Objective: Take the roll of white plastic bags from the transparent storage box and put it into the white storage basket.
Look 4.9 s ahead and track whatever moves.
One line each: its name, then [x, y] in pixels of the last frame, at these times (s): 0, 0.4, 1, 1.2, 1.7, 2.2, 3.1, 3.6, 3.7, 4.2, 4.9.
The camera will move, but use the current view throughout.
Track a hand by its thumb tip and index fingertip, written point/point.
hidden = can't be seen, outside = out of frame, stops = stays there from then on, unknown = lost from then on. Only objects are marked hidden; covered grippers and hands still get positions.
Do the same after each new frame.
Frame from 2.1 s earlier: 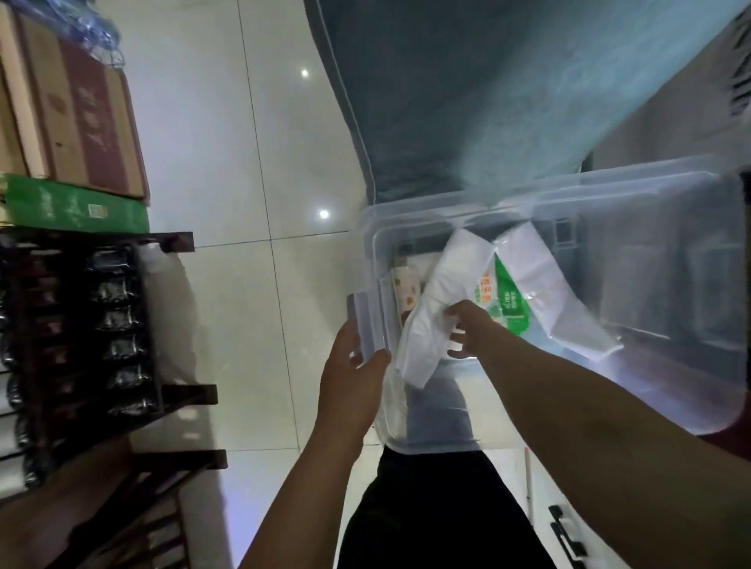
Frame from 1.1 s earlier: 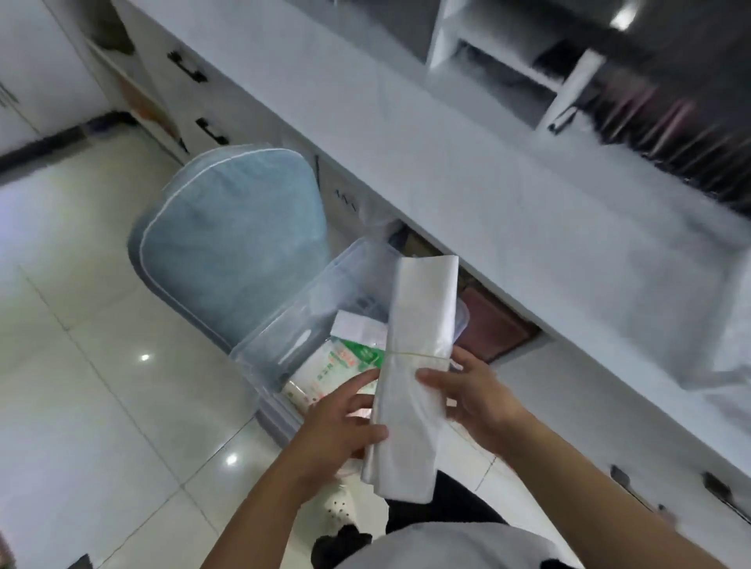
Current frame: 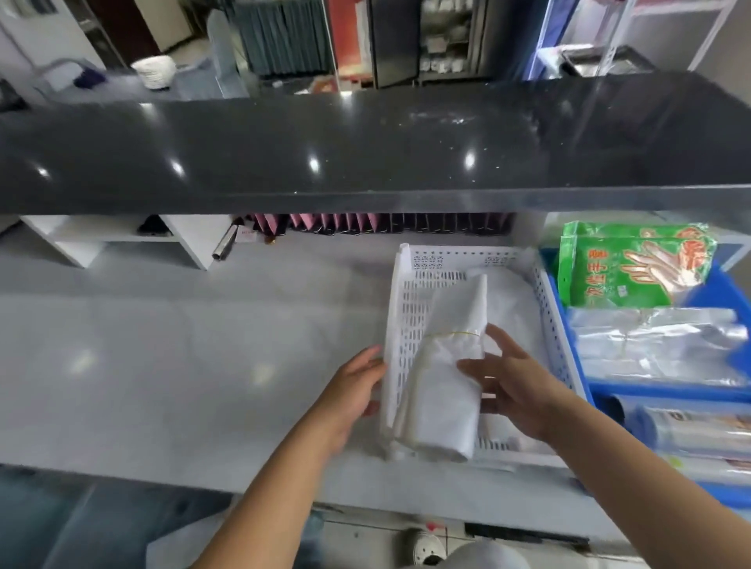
banded roll of white plastic bags: [447, 366] [425, 345] [422, 345] [422, 348] [416, 350] stops
banded roll of white plastic bags: [185, 544] [185, 544] [185, 544] [185, 544] [185, 544] [185, 544] [195, 540] outside outside outside outside
left hand: [392, 365]/[404, 347] [387, 374]/[398, 337] [384, 373]/[394, 341] [386, 379]/[378, 342] outside/[55, 544] outside outside outside outside outside outside
right hand: [457, 367]/[462, 326] [426, 377]/[438, 314] [398, 375]/[423, 323] [398, 377]/[423, 324] [67, 545]/[101, 445] outside [199, 552]/[199, 507] [137, 564]/[145, 557] outside outside outside/[225, 519]

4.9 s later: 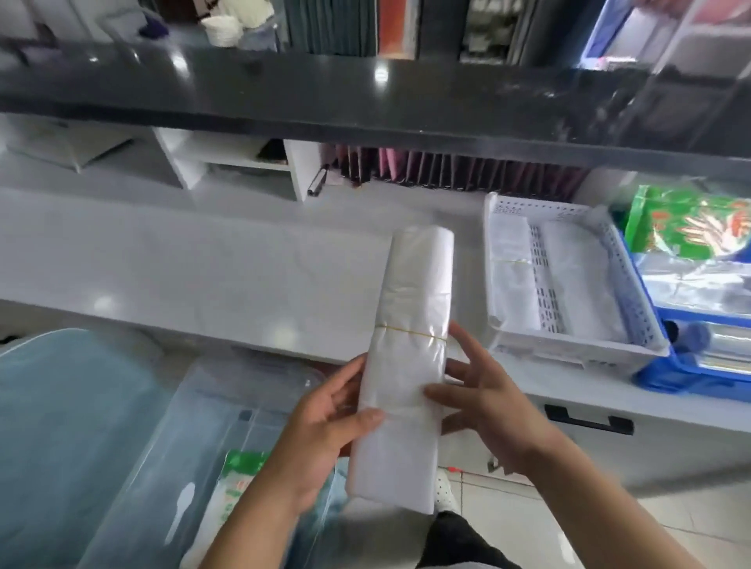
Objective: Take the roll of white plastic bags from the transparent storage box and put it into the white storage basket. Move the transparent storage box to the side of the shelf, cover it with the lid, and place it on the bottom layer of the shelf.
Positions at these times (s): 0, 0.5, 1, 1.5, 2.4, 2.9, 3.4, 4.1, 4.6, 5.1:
banded roll of white plastic bags: [406, 361] [562, 271] [512, 268] stops
transparent storage box: [211, 481] [211, 481] [211, 481] [211, 481] [211, 481] [211, 481] [231, 466] outside outside outside
left hand: [385, 418]/[374, 356] [492, 273]/[484, 259] [490, 291]/[487, 265] [486, 288]/[491, 264] [294, 472]/[271, 423] outside outside outside outside outside
right hand: [427, 391]/[429, 321] [580, 280]/[584, 241] [527, 290]/[530, 249] [518, 287]/[528, 244] [348, 409]/[341, 357] outside/[274, 543] [282, 507]/[286, 497] [200, 438]/[224, 441] [320, 464]/[328, 489] outside

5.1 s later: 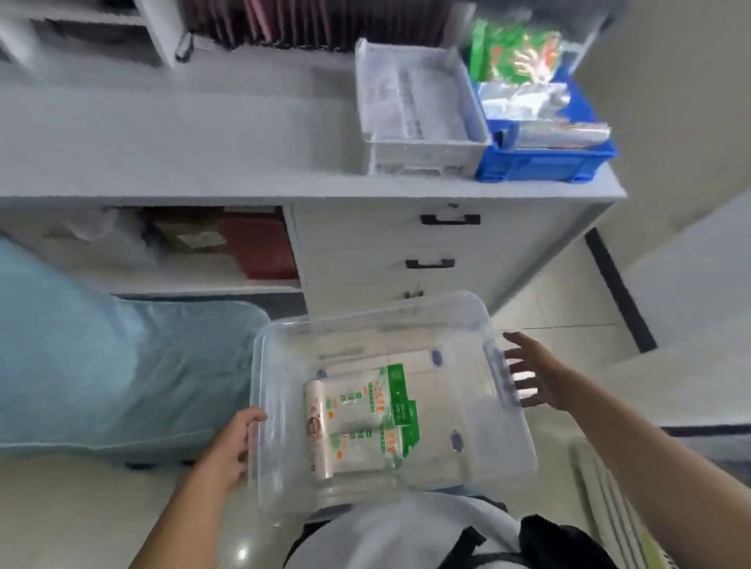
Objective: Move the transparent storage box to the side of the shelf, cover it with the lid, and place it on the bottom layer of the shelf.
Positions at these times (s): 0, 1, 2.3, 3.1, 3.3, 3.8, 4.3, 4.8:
transparent storage box: [390, 401] [688, 364] [646, 110] [564, 15] [521, 8] outside outside outside
left hand: [277, 415]/[277, 419] [706, 253]/[675, 250] [606, 64]/[596, 72] outside/[515, 1] outside outside outside outside
right hand: [509, 340]/[500, 367] outside [749, 76]/[741, 85] outside outside outside outside outside

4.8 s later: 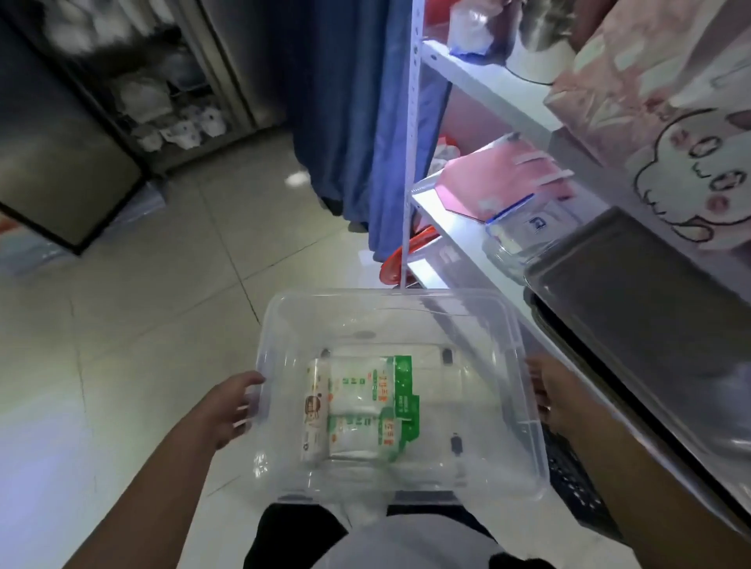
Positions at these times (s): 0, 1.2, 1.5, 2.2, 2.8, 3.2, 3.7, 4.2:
transparent storage box: [397, 397] [387, 353] [393, 356] [398, 354] [383, 358] stops
transparent storage box lid: hidden [480, 285] [480, 285] [463, 298] [416, 315] [395, 342] [390, 351] [391, 349]
left hand: [266, 385]/[263, 391] [360, 300]/[361, 303] [369, 303]/[369, 300] [430, 312]/[442, 310] [399, 293]/[405, 284] [418, 300]/[429, 292] [389, 326]/[401, 312] [371, 305]/[380, 296]
right hand: [520, 360]/[516, 372] [432, 395]/[433, 398] [437, 394]/[436, 396] [437, 395]/[433, 401] [446, 376]/[479, 386] [437, 381]/[441, 390] [432, 387]/[444, 390] [420, 380]/[435, 372]

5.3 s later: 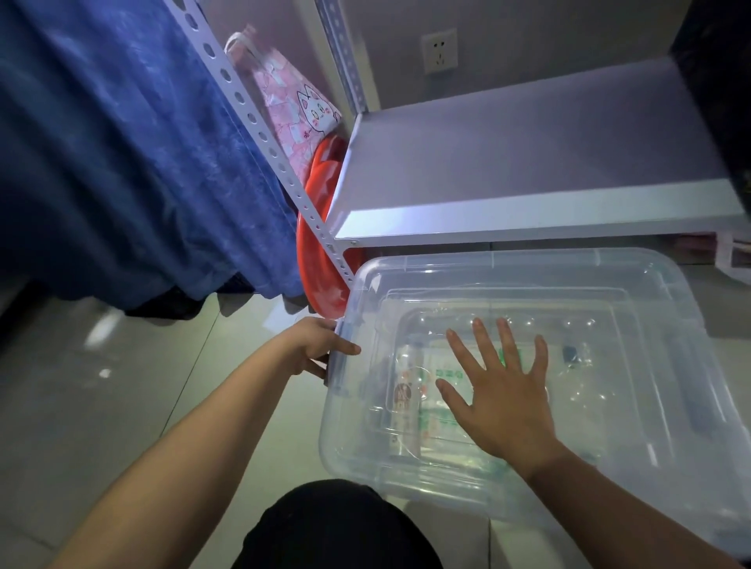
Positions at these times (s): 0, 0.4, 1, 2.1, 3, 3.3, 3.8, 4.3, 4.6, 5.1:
transparent storage box: [510, 393] [510, 393] [510, 393] [510, 393] [595, 436] [636, 246] [625, 153] [558, 83] [561, 71] [535, 61]
transparent storage box lid: [510, 375] [514, 376] [509, 381] [513, 380] [607, 405] [640, 189] outside outside outside outside
left hand: [358, 358]/[351, 340] [360, 354]/[348, 335] [552, 366]/[517, 322] [544, 375]/[522, 328] [323, 494]/[336, 386] [299, 355]/[316, 312] [329, 227]/[308, 191] [344, 64]/[303, 44] [403, 165]/[350, 50] [391, 164]/[351, 49]
right hand: [441, 381]/[454, 337] [439, 380]/[453, 335] [657, 428]/[649, 359] [698, 390]/[718, 360] outside outside outside outside outside outside

